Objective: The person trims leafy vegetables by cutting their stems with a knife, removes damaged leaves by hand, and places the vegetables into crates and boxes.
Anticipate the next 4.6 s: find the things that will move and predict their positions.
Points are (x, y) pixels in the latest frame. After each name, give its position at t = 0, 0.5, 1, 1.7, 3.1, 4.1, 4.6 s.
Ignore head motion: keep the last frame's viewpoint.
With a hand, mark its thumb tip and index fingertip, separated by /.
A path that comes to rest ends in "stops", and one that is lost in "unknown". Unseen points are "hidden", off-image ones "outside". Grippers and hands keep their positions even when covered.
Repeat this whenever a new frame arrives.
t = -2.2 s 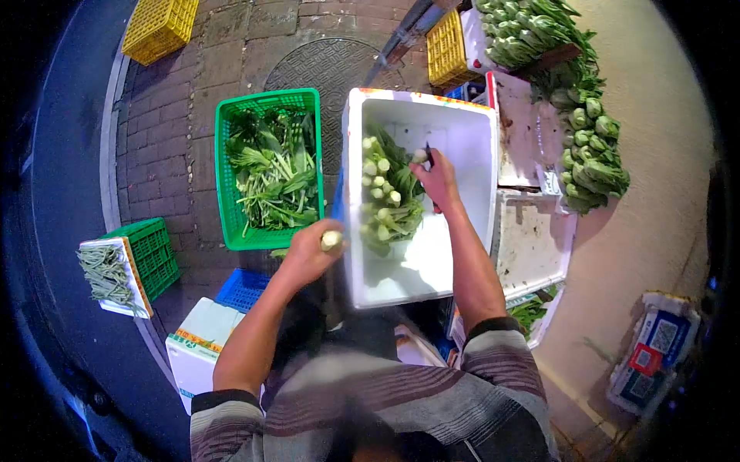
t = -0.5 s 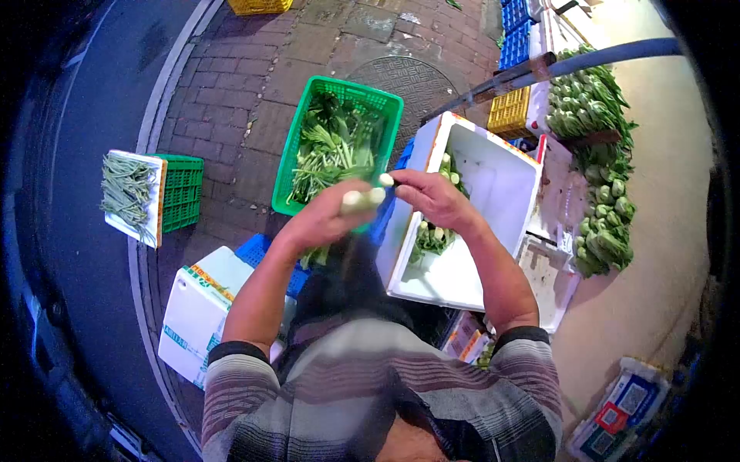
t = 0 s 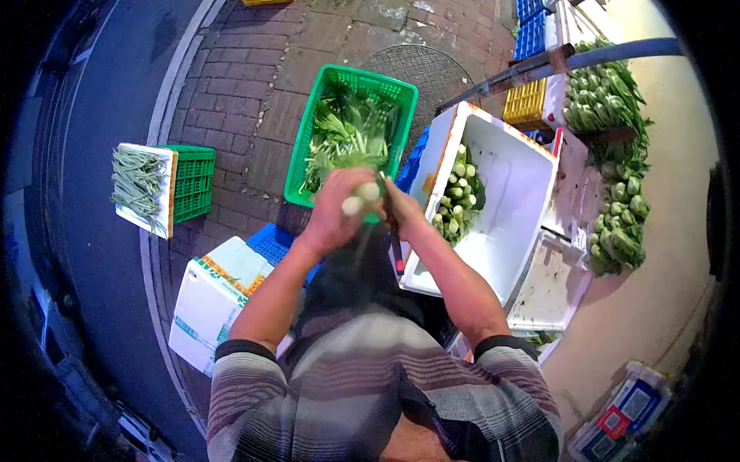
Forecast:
black knife with red handle: (397, 245) (391, 261) (465, 280) hidden (478, 369) (439, 349) (445, 309)
bunch of broad leafy greens: (358, 185) (356, 199) (485, 225) (548, 348) (520, 352) (525, 346) (525, 346)
leafy green stalk: hidden hidden hidden (465, 240) (465, 240) (483, 244) (482, 201)
left hand: (372, 199)/(371, 178) (374, 230)/(369, 210) (483, 286)/(501, 276) (489, 378)/(504, 384) (473, 276)/(467, 263) (480, 236)/(469, 229) (438, 246)/(440, 247)
right hand: (387, 178)/(378, 204) (394, 197)/(367, 228) (501, 261)/(463, 242) (515, 365)/(522, 351) (508, 357)/(504, 364) (458, 327)/(449, 320) (451, 265)/(449, 252)

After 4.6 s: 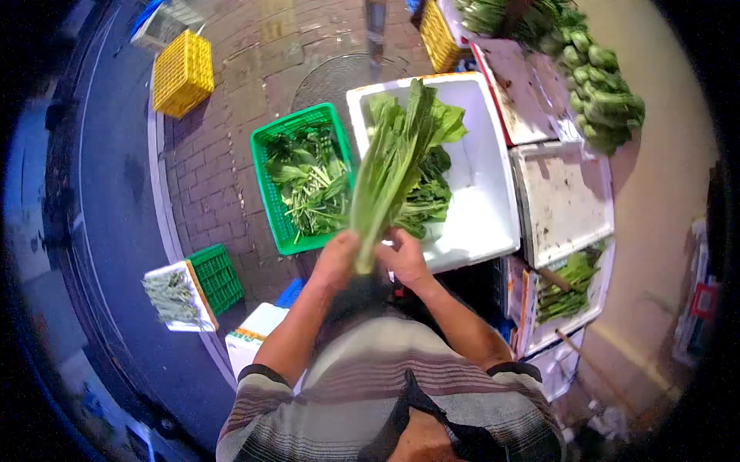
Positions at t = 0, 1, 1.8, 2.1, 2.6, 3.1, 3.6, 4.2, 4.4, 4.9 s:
black knife with red handle: (398, 288) (347, 248) (310, 237) (303, 239) (299, 237) (342, 256) (375, 260) (406, 249) (401, 239) (455, 287)
leafy green stalk: (391, 167) (282, 201) (294, 209) (290, 211) (288, 224) (253, 226) (266, 210) (295, 199) (299, 200) (319, 197)
leafy green stalk: hidden hidden hidden hidden hidden hidden hidden (415, 198) (415, 201) (444, 231)
left hand: (358, 234)/(368, 233) (286, 213)/(295, 209) (287, 209)/(298, 205) (284, 212)/(295, 209) (277, 224)/(287, 221) (255, 240)/(265, 232) (269, 235)/(273, 224) (298, 221)/(309, 221) (304, 225)/(315, 225) (321, 218)/(337, 221)
right hand: (375, 245)/(378, 233) (321, 217)/(324, 213) (304, 245)/(303, 211) (300, 246)/(296, 217) (300, 237)/(289, 220) (300, 222)/(310, 235) (359, 221)/(360, 224) (411, 204)/(406, 212) (410, 204)/(404, 210) (461, 259)/(451, 258)

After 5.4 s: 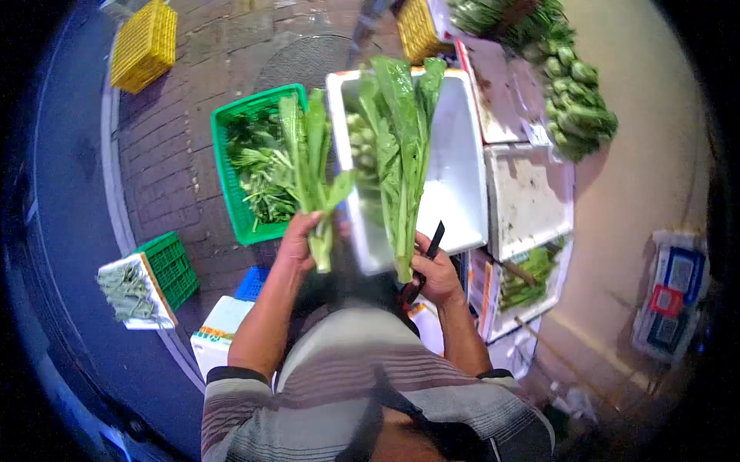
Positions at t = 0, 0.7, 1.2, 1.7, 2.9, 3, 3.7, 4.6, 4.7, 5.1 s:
black knife with red handle: (424, 263) (318, 256) (296, 234) (289, 235) (314, 262) (317, 266) (329, 284) (341, 287) (342, 281) (333, 281)
leafy green stalk: (311, 173) (248, 221) (249, 220) (254, 217) (208, 253) (214, 237) (251, 222) (251, 227) (249, 226) (237, 217)
leafy green stalk: (404, 156) (257, 196) (267, 202) (273, 201) (215, 242) (225, 229) (264, 206) (276, 203) (275, 202) (263, 200)
left hand: (316, 212)/(334, 208) (260, 223)/(281, 216) (252, 211)/(264, 203) (257, 214)/(270, 205) (224, 259)/(235, 249) (237, 245)/(246, 239) (272, 241)/(286, 229) (263, 238)/(295, 220) (261, 241)/(293, 222) (266, 243)/(289, 223)
right hand: (412, 258)/(405, 233) (298, 234)/(291, 236) (289, 243)/(287, 207) (291, 243)/(277, 212) (269, 230)/(272, 241) (268, 256)/(266, 240) (302, 260)/(295, 252) (314, 262)/(314, 249) (320, 258)/(321, 243) (308, 260)/(308, 255)

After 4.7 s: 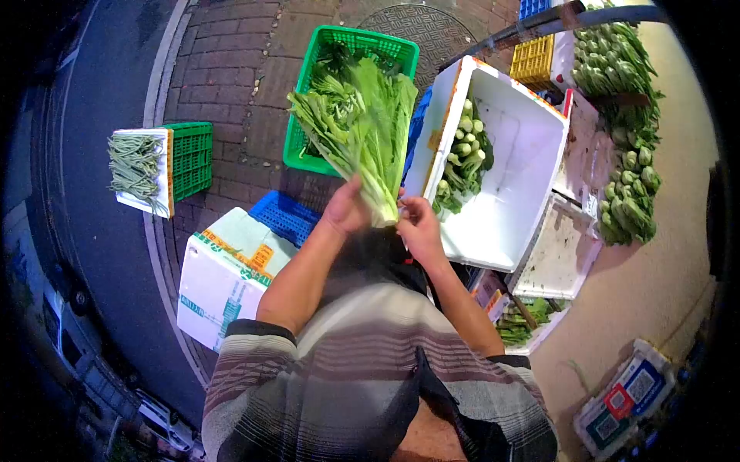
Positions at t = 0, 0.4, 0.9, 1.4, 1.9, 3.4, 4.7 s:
black knife with red handle: (406, 248) (404, 246) (397, 242) (404, 233) (394, 199) (374, 193) (423, 237)
leafy green stalk: (345, 150) (335, 135) (338, 127) (337, 149) (342, 163) (287, 142) (408, 135)
leafy green stalk: (380, 141) (370, 132) (367, 124) (357, 143) (365, 159) (306, 137) (429, 140)
left hand: (357, 172)/(389, 169) (359, 176)/(385, 169) (369, 180)/(377, 169) (359, 164)/(365, 158) (359, 159)/(371, 161) (321, 176)/(312, 161) (404, 204)/(394, 168)
right hand: (396, 217)/(401, 203) (389, 214)/(389, 208) (381, 205)/(383, 206) (391, 194)/(392, 191) (387, 202)/(402, 171) (350, 181)/(354, 174) (418, 192)/(418, 189)

